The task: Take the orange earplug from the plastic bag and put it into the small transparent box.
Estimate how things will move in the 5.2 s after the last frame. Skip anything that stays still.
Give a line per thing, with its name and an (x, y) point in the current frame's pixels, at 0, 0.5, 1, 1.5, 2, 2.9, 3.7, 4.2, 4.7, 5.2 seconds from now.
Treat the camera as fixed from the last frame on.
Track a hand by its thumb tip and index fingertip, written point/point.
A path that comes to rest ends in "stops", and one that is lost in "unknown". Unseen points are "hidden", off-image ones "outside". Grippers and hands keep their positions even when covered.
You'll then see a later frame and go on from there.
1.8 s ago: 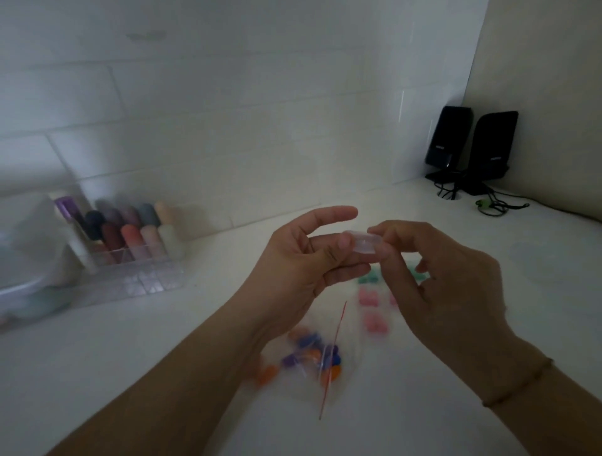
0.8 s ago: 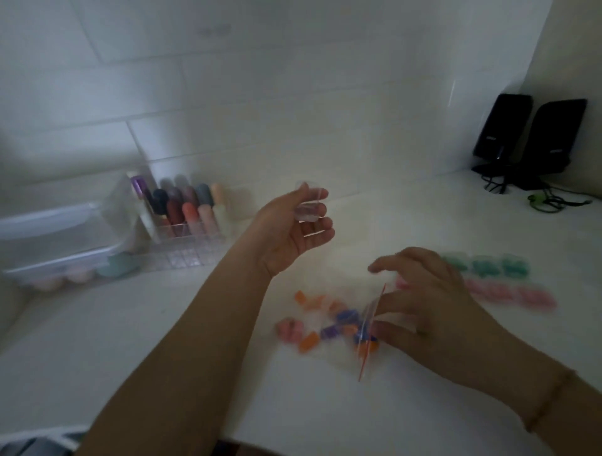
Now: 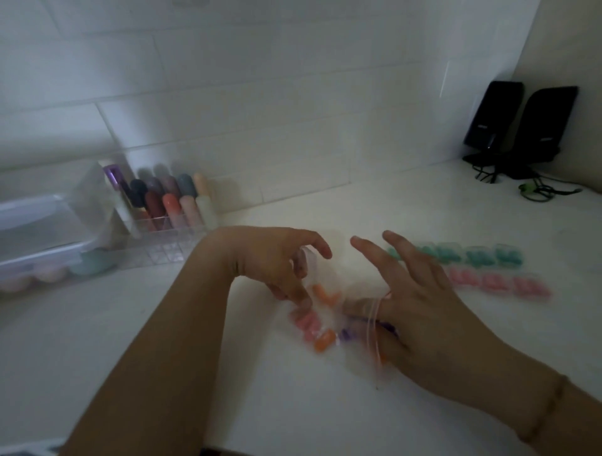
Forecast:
clear zip bag of earplugs: (340, 324) (337, 322) (336, 322) (351, 321) (350, 315) (365, 315) stops
small transparent box: (301, 263) (310, 276) (311, 277) (319, 273) (319, 264) (384, 222) (399, 227) (353, 272) (353, 272) (360, 267)
pink earplug: hidden hidden hidden hidden hidden (484, 204) (396, 251) (353, 273) (353, 273) (358, 270)
left hand: (309, 306)/(335, 259) (314, 319)/(344, 260) (313, 320)/(345, 263) (318, 317)/(351, 252) (319, 308)/(351, 246) (381, 197)/(408, 189) (388, 214)/(423, 212) (336, 204)/(361, 199) (340, 213)/(358, 210) (342, 201)/(362, 201)
right hand: (365, 326)/(350, 327) (349, 322)/(332, 328) (341, 327)/(340, 335) (341, 326)/(345, 322) (352, 321)/(352, 318) (492, 209)/(476, 202) (382, 259)/(398, 248) (410, 303)/(410, 322) (358, 282)/(364, 250) (355, 271)/(351, 254)

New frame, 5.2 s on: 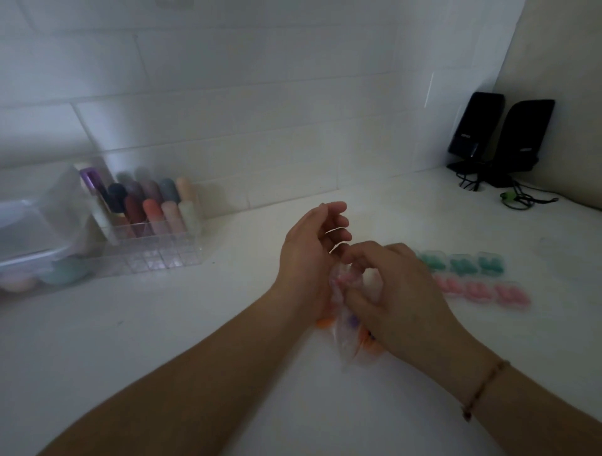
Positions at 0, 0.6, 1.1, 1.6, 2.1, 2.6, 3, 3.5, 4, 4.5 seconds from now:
clear zip bag of earplugs: (348, 329) (348, 329) (348, 329) (348, 329) (348, 329) (365, 310) (342, 304) (338, 298) (373, 311) (388, 329)
small transparent box: (346, 276) (372, 248) (329, 223) (357, 242) (351, 243) (336, 244) (334, 242) (322, 234) (328, 221) (376, 248)
pink earplug: (344, 280) (369, 254) (375, 259) (380, 245) (352, 253) (337, 248) (337, 243) (325, 234) (328, 225) (371, 258)
pink earplug: hidden hidden hidden hidden hidden (336, 295) (336, 295) (373, 299) (412, 303) (462, 232)
left hand: (328, 209)/(348, 210) (367, 257)/(371, 233) (329, 238)/(340, 220) (356, 235)/(381, 241) (349, 233)/(373, 239) (333, 235)/(349, 237) (332, 235)/(348, 235) (320, 227)/(331, 225) (325, 219)/(335, 203) (369, 246)/(395, 228)
right hand: (341, 281)/(338, 263) (370, 251)/(374, 235) (373, 256)/(382, 255) (379, 245)/(386, 243) (360, 276)/(349, 253) (386, 320)/(367, 332) (350, 298)/(355, 309) (330, 304)/(353, 313) (416, 314)/(416, 311) (463, 221)/(448, 235)

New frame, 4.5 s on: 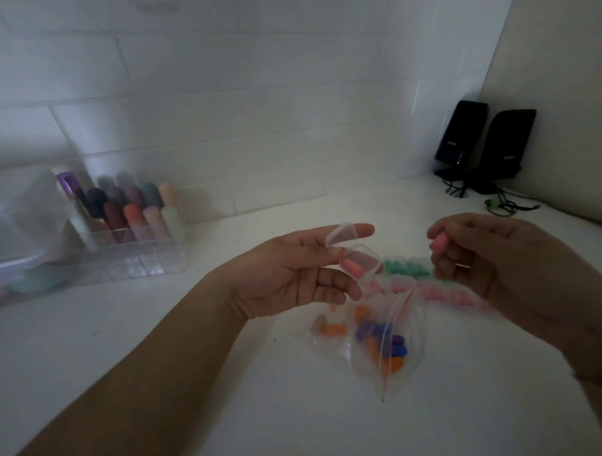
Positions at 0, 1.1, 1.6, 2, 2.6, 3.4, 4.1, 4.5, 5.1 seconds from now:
clear zip bag of earplugs: (369, 338) (369, 338) (369, 338) (369, 338) (366, 329) (350, 331) (370, 343) stops
small transparent box: (357, 258) (368, 268) (363, 264) (373, 258) (450, 298) (409, 313) stops
pink earplug: (353, 267) (363, 276) (358, 270) (367, 259) (448, 297) (409, 311) hidden hidden hidden
pink earplug: (439, 244) (382, 254) (369, 262) (380, 256) (462, 298) (419, 312) hidden hidden hidden
left hand: (351, 255)/(378, 236) (361, 261)/(384, 246) (351, 240)/(379, 239) (380, 279)/(376, 196) (350, 370)/(404, 277) (320, 364)/(383, 275) outside outside outside
right hand: (444, 230)/(429, 245) (383, 260)/(384, 251) (404, 237)/(391, 243) (383, 258)/(373, 234) (438, 301)/(450, 289) (416, 254)/(425, 260) outside outside outside

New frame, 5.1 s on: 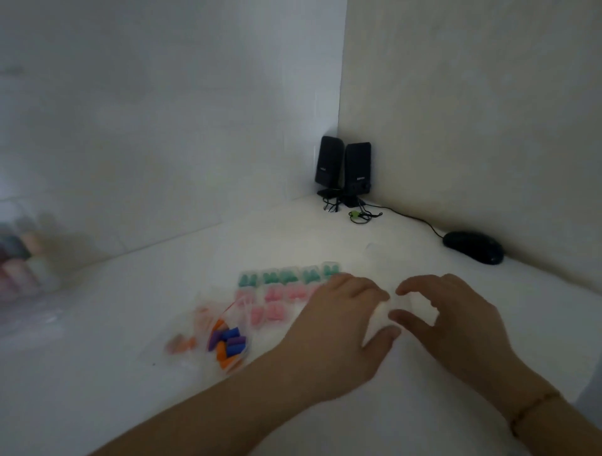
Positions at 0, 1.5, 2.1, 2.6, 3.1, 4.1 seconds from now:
small transparent box: (400, 305) (243, 261) (244, 255) (247, 263) (155, 244) (179, 273)
left hand: (400, 321)/(391, 292) (225, 257)/(256, 256) (231, 247)/(263, 243) (245, 278)/(257, 258) (169, 238)/(167, 233) (198, 244)/(196, 264)
right hand: (389, 306)/(395, 291) (246, 286)/(252, 291) (260, 267)/(256, 242) (261, 259)/(268, 263) (236, 312)/(237, 311) (221, 348)/(233, 349)

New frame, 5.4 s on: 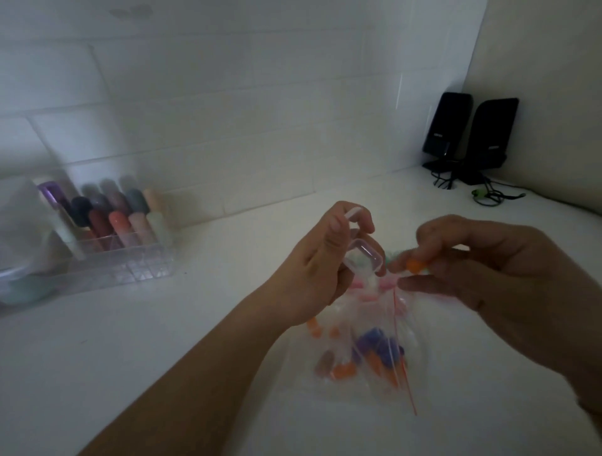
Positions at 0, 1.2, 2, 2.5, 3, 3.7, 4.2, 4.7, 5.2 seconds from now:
clear zip bag of earplugs: (353, 353) (349, 359) (363, 364) stops
small transparent box: (362, 254) (349, 234) (381, 264) (384, 279) (412, 272) (432, 306) stops
small transparent box: hidden hidden hidden hidden hidden hidden hidden outside (456, 246)
orange earplug: (417, 266) (346, 241) (380, 274) (376, 284) (403, 275) (427, 309) stops
orange earplug: hidden (398, 373) (391, 259) (389, 281) (414, 272) (438, 309) stops
left hand: (343, 214)/(372, 238) (324, 199)/(352, 214) (375, 243)/(392, 259) (401, 302)/(401, 237) (430, 301)/(410, 241) (431, 329)/(432, 290) (579, 304)/(570, 266) outside/(590, 264) (473, 238)/(460, 252)
right hand: (445, 277)/(422, 275) (371, 368)/(388, 341) (398, 264)/(381, 246) (413, 252)/(399, 261) (408, 268)/(411, 253) (427, 289)/(452, 294) outside outside (460, 249)/(453, 225)

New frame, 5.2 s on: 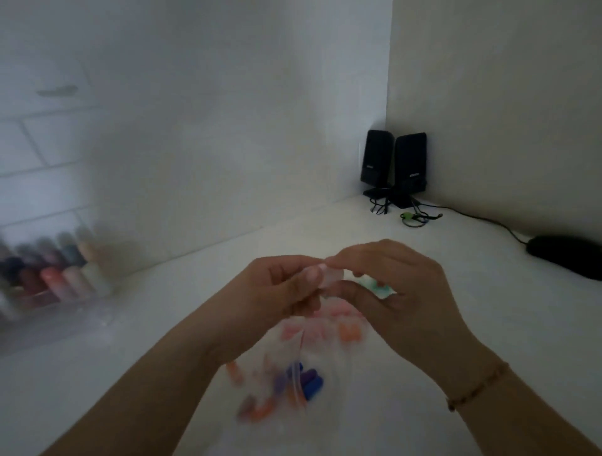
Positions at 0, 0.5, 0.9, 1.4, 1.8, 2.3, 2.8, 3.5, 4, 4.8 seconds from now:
clear zip bag of earplugs: (277, 387) (277, 387) (277, 387) (253, 396) (229, 393) (229, 393) (229, 393) (227, 399) (233, 403) (222, 395)
small transparent box: (328, 276) (299, 282) (306, 286) (248, 265) (253, 273) (285, 292) (257, 266) (216, 247) (219, 246) (222, 248)
orange earplug: (295, 396) (295, 396) (295, 396) (295, 396) (297, 380) (294, 296) (262, 268) (224, 248) (228, 249) (229, 251)
left hand: (330, 269)/(340, 280) (292, 278)/(318, 283) (309, 310)/(321, 298) (253, 272)/(265, 255) (256, 251)/(274, 264) (286, 263)/(318, 291) (240, 233)/(274, 251) (192, 219)/(229, 235) (196, 221)/(234, 235) (198, 221)/(235, 237)
right hand: (329, 279)/(328, 257) (316, 288)/(318, 276) (314, 277)/(319, 280) (293, 405)/(285, 406) (291, 382)/(282, 381) (282, 307)/(286, 299) (346, 311)/(337, 313) (256, 420)/(243, 402) (245, 418)/(245, 403) (265, 385)/(261, 383)

